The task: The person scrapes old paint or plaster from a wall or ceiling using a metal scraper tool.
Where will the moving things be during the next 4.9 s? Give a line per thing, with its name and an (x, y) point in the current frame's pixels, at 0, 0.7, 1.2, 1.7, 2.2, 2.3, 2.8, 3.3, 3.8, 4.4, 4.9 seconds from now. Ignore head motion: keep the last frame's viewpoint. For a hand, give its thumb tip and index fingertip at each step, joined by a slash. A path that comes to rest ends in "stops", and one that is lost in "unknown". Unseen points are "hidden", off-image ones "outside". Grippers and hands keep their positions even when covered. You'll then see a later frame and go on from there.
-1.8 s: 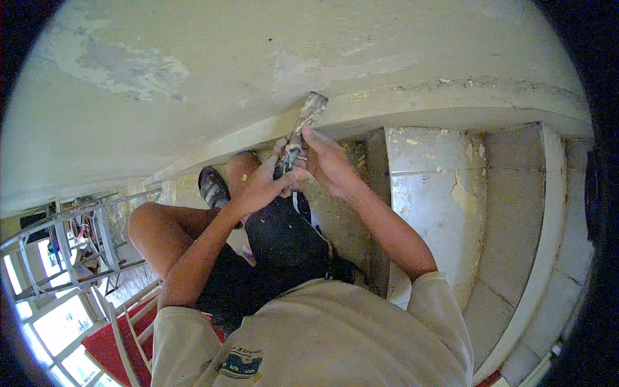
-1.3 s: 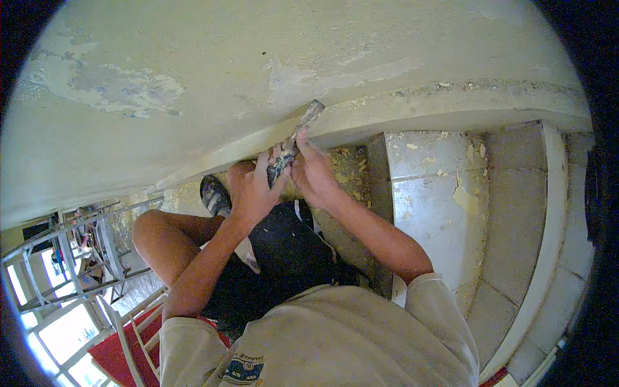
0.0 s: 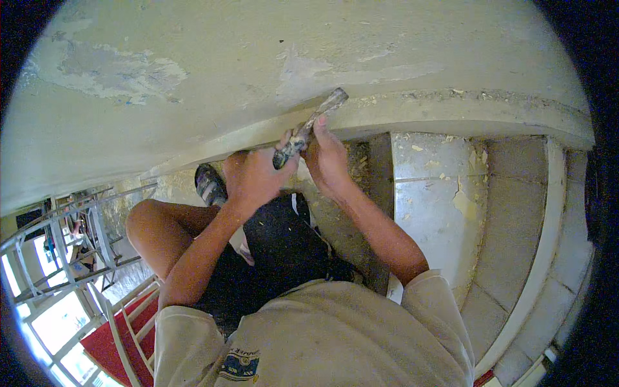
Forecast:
metal paint scraper with dark handle: (308, 128) (304, 129) (296, 131) (326, 124) (329, 120) (322, 127) (313, 137) (314, 132) (317, 130) (315, 137) (299, 117)
left hand: (299, 160)/(275, 155) (304, 163)/(294, 160) (298, 166)/(289, 175) (315, 155)/(300, 148) (315, 157)/(305, 145) (322, 164)/(318, 151) (329, 167)/(329, 177) (323, 160)/(324, 171) (323, 154)/(322, 168) (324, 164)/(322, 175) (300, 171)/(294, 176)
right hand: (323, 116)/(297, 125) (314, 120)/(296, 133) (305, 123)/(291, 138) (335, 115)/(311, 128) (338, 111)/(314, 128) (332, 117)/(315, 135) (318, 118)/(314, 137) (319, 113)/(310, 133) (323, 112)/(311, 132) (317, 118)/(312, 135) (317, 91)/(298, 115)

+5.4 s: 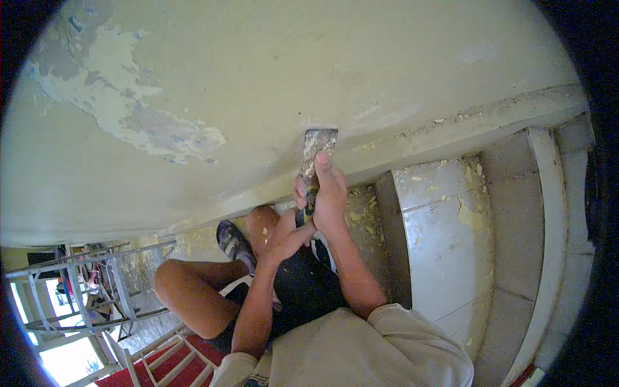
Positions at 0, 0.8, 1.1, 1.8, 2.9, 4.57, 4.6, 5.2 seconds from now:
metal paint scraper with dark handle: (311, 174) (329, 182) (314, 179) (309, 176) (328, 177) (327, 168) (327, 177) (327, 169)
left hand: (316, 224)/(309, 221) (322, 155)/(334, 163) (314, 144)/(325, 150) (322, 133)/(331, 150) (336, 154)/(336, 165) (334, 151)/(329, 163) (335, 155)/(328, 166) (336, 146)/(336, 158)
right hand: (323, 153)/(308, 172) (330, 211)/(329, 203) (303, 204)/(303, 201) (298, 198)/(295, 198) (323, 200)/(320, 200) (323, 195)/(320, 202) (323, 196)/(321, 202) (321, 192)/(317, 196)

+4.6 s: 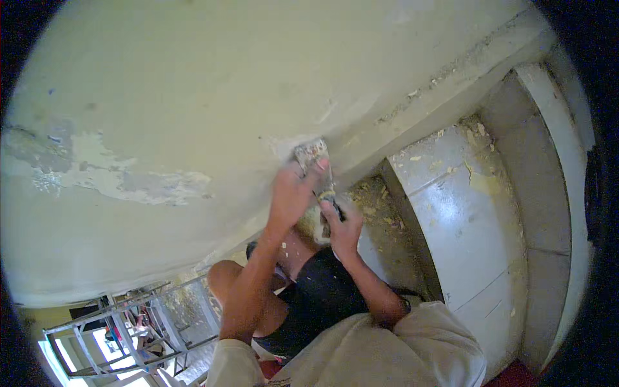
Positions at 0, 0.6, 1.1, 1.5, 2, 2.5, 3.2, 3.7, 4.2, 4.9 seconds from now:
metal paint scraper with dark handle: (323, 181) (321, 174) (319, 173) (317, 177) (312, 180) (323, 187) (336, 176) (344, 154) (347, 151) (320, 169)
left hand: (321, 159)/(322, 170) (319, 150)/(326, 161) (316, 148)/(324, 156) (315, 154)/(319, 160) (311, 153)/(318, 162) (316, 164)/(323, 174) (304, 156)/(318, 158) (296, 143)/(316, 141) (294, 141)/(319, 140) (281, 156)/(298, 155)
right hand: (325, 200)/(326, 206) (321, 197)/(321, 201) (320, 195)/(320, 197) (315, 201)/(317, 203) (312, 199)/(314, 204) (328, 220)/(335, 207) (359, 201)/(363, 180) (373, 173)/(374, 153) (376, 169)/(377, 147) (356, 184)/(353, 165)

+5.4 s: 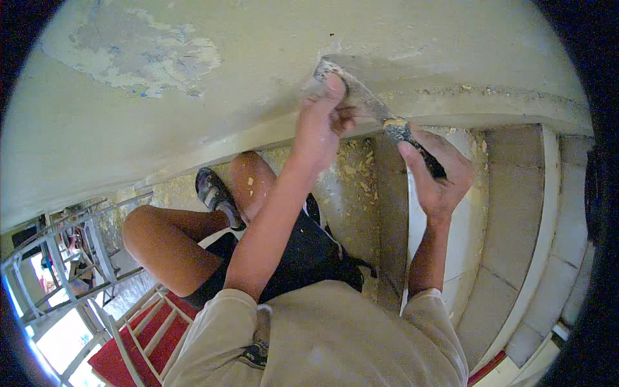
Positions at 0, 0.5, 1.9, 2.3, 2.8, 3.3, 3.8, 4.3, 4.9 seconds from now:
metal paint scraper with dark handle: (382, 116) (378, 116) (365, 123) (367, 118) (354, 124) (352, 125) (359, 119) (368, 123) (331, 126)
left hand: (334, 78)/(345, 91) (327, 81)/(338, 92) (316, 88)/(329, 96) (324, 79)/(336, 92) (315, 86)/(327, 96) (309, 90)/(327, 98) (304, 93)/(321, 99) (324, 93)/(340, 104) (289, 102)/(306, 111)
right hand: (406, 148)/(414, 132) (400, 148)/(405, 134) (384, 148)/(391, 136) (387, 146)/(396, 132) (383, 149)/(390, 137) (377, 148)/(383, 137) (373, 144)/(379, 132) (388, 143)/(393, 132) (348, 144)/(356, 130)

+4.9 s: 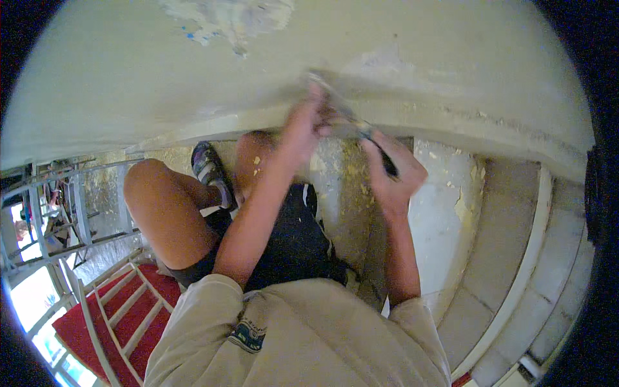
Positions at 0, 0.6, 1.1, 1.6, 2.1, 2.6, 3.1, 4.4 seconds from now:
metal paint scraper with dark handle: (355, 122) (359, 129) (310, 133) (263, 132) (258, 122) (248, 124) (247, 120) (254, 120)
left hand: (319, 90)/(331, 103) (333, 96)/(339, 110) (294, 97)/(297, 105) (251, 150)/(244, 141) (241, 141)/(228, 140) (234, 140)/(219, 145) (240, 137)/(226, 144) (246, 140)/(236, 144)
right hand: (368, 142)/(378, 131) (371, 152)/(380, 145) (314, 159)/(319, 150) (279, 115)/(266, 117) (294, 98)/(263, 106) (287, 97)/(259, 108) (291, 97)/(266, 104) (295, 92)/(267, 105)

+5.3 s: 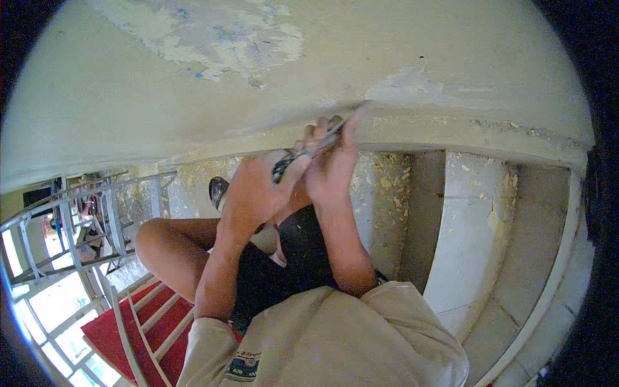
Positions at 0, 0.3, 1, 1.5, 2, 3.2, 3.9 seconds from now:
metal paint scraper with dark handle: (317, 143) (288, 144) (181, 174) (177, 181) (329, 151) (370, 136) (356, 142)
left hand: (295, 163)/(280, 162) (277, 165)/(265, 168) (177, 195)/(205, 199) (174, 200)/(198, 202) (300, 177)/(298, 169) (332, 113)/(345, 112) (322, 115)/(338, 115)
right hand: (347, 117)/(321, 124) (330, 115)/(300, 125) (304, 178)/(311, 168) (248, 222)/(243, 201) (331, 161)/(333, 147) (389, 164)/(394, 140) (373, 168)/(378, 146)

